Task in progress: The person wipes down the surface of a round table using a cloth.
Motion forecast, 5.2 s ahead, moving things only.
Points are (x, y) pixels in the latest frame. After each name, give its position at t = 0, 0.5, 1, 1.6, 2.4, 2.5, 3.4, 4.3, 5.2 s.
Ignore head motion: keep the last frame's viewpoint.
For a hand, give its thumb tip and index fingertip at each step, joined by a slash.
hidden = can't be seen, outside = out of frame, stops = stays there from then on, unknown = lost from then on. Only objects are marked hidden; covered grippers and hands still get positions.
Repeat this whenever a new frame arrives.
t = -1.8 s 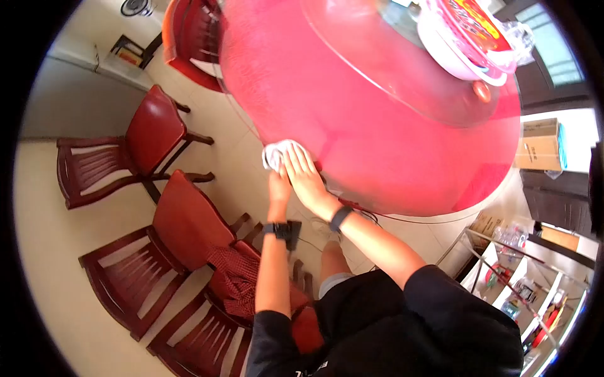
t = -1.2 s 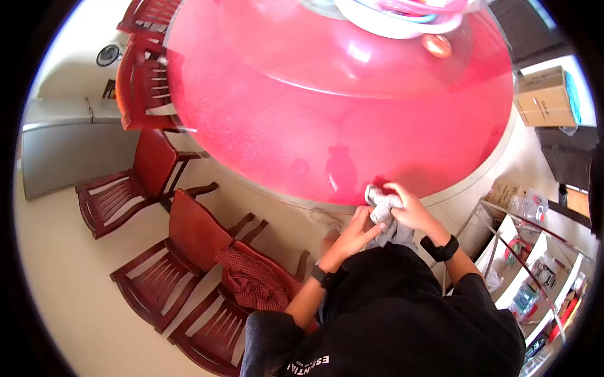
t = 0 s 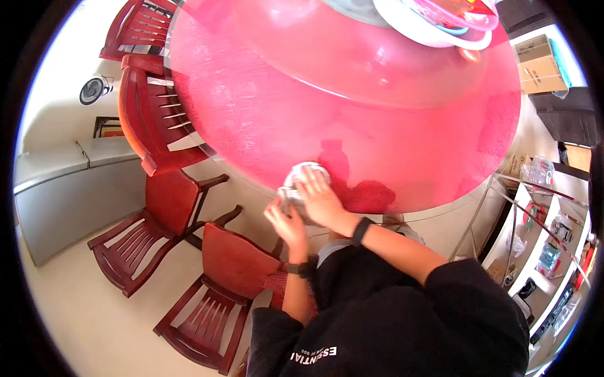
grey cleaning cloth: (300, 186) (295, 176) (431, 150) (449, 152) (412, 142) (413, 134) (451, 194) (471, 169) (507, 140)
left hand: (290, 205)/(279, 199) (307, 198)/(297, 182) (436, 178)/(442, 155) (450, 186)/(455, 162) (412, 177)/(418, 149) (414, 172)/(418, 144) (440, 222)/(454, 205) (454, 196)/(461, 180) (507, 160)/(516, 150)
right hand: (305, 200)/(300, 178) (305, 188)/(302, 165) (443, 166)/(451, 148) (455, 163)/(465, 140) (425, 148)/(435, 134) (425, 142)/(433, 127) (461, 211)/(469, 196) (479, 179)/(489, 170) (511, 147)/(507, 148)

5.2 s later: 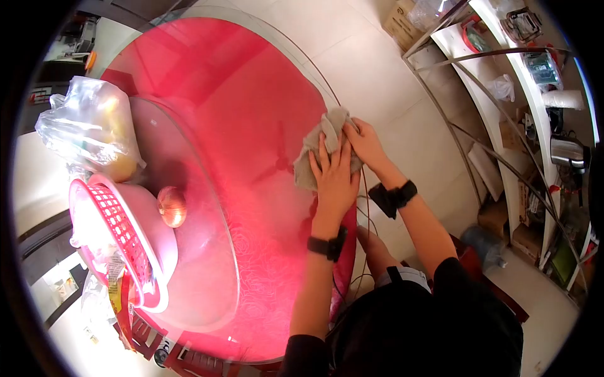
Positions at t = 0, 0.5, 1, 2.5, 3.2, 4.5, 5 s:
grey cleaning cloth: (326, 141) (334, 162) (322, 126) (241, 36) (341, 199) (245, 153) (234, 179)
left hand: (355, 171)/(347, 137) (363, 193)/(353, 157) (358, 149)/(340, 116) (284, 34)/(253, 23) (372, 227)/(365, 201) (296, 159)/(261, 145) (282, 167)/(251, 167)
right hand: (345, 127)/(345, 130) (353, 145)/(351, 144) (333, 106)/(330, 109) (246, 19)/(249, 26) (362, 176)/(357, 170) (239, 146)/(239, 112) (231, 175)/(213, 157)

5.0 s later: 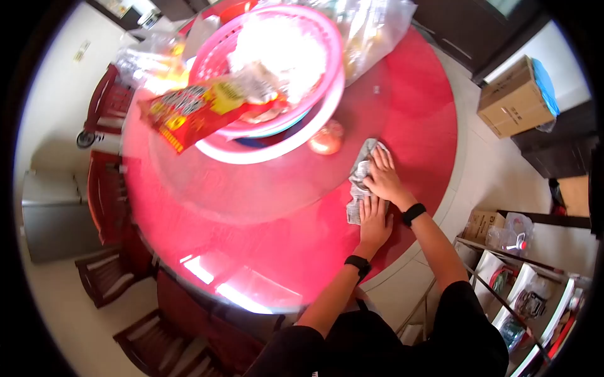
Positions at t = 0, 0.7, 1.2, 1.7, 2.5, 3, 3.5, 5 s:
grey cleaning cloth: (363, 181) (260, 251) (176, 241) (170, 274) (160, 251) (137, 227) stops
red wooden chair with orange top rail: (109, 198) (109, 198) (109, 198) (109, 198) (109, 198) (109, 198) (112, 193) (107, 233)
left hand: (390, 215)/(381, 193) (291, 285)/(278, 266) (194, 267)/(185, 251) (201, 307)/(192, 291) (173, 276)/(170, 264) (95, 212)/(106, 204) (109, 215)/(121, 217) (95, 259)/(100, 257)
right hand: (365, 177)/(371, 156) (263, 253)/(260, 227) (175, 242)/(173, 222) (180, 288)/(169, 273) (160, 260)/(154, 246) (141, 237)/(134, 223) stops

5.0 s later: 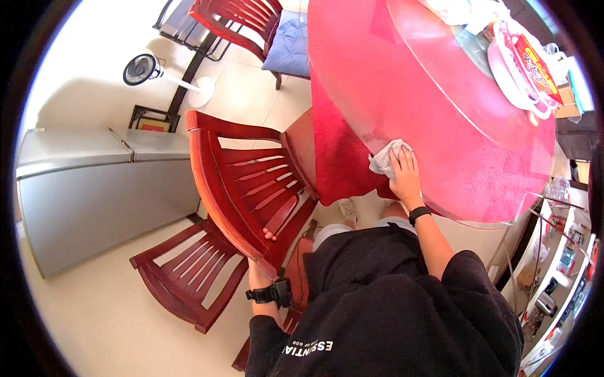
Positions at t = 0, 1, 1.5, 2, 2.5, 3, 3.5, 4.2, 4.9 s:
grey cleaning cloth: (388, 158) (385, 152) (339, 95) (388, 161) (411, 138) (324, 58) (362, 125) (356, 116) (311, 28)
red wooden chair with orange top rail: (260, 184) (243, 189) stops
left hand: (247, 243)/(264, 233) (370, 172)/(366, 169) (330, 107)/(333, 109) (389, 179)/(387, 186) (410, 151)/(406, 147) (318, 71)/(313, 72) (361, 149)/(364, 151) (357, 135)/(360, 136) (305, 38)/(309, 44)
right hand: (396, 173)/(392, 150) (386, 170)/(391, 143) (339, 105)/(341, 87) (399, 179)/(394, 154) (404, 159)/(415, 132) (319, 70)/(325, 51) (357, 139)/(360, 116) (355, 132)/(354, 107) (307, 35)/(311, 23)

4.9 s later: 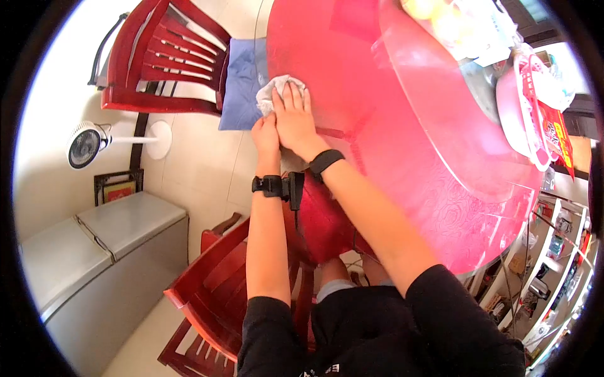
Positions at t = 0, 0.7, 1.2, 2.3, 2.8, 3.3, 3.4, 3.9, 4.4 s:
grey cleaning cloth: (277, 95) (382, 248) (450, 245) (412, 148) (413, 171) (450, 241) (448, 241) (383, 172) (318, 88)
left hand: (271, 111)/(276, 117) (386, 262)/(367, 255) (450, 268)/(454, 251) (415, 171)/(415, 150) (417, 194)/(417, 172) (450, 263)/(454, 246) (449, 263)/(452, 247) (392, 194)/(386, 172) (328, 105)/(321, 85)
right hand: (274, 112)/(276, 89) (388, 263)/(395, 243) (444, 255)/(463, 237) (411, 164)/(427, 139) (417, 185)/(429, 161) (447, 255)/(459, 238) (447, 252)/(458, 234) (389, 183)/(400, 153) (329, 98)/(338, 70)

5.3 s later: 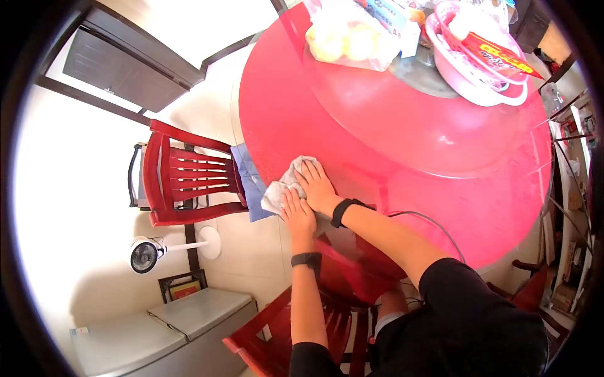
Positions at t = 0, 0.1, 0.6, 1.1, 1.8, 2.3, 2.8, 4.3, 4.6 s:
grey cleaning cloth: (289, 186) (305, 199) (442, 230) (480, 238) (391, 211) (394, 224) (377, 205) (400, 178) (396, 175)
left hand: (303, 201)/(292, 189) (320, 215)/(307, 203) (451, 245)/(441, 229) (486, 262)/(484, 245) (398, 239)/(393, 214) (404, 256)/(401, 230) (388, 234)/(381, 210) (411, 206)/(393, 185) (407, 200)/(387, 183)
right hand: (301, 194)/(297, 170) (317, 208)/(312, 184) (448, 240)/(453, 214) (481, 252)/(487, 229) (395, 212)/(394, 191) (404, 233)/(403, 209) (388, 218)/(385, 193) (395, 182)/(403, 163) (389, 178)/(394, 157)

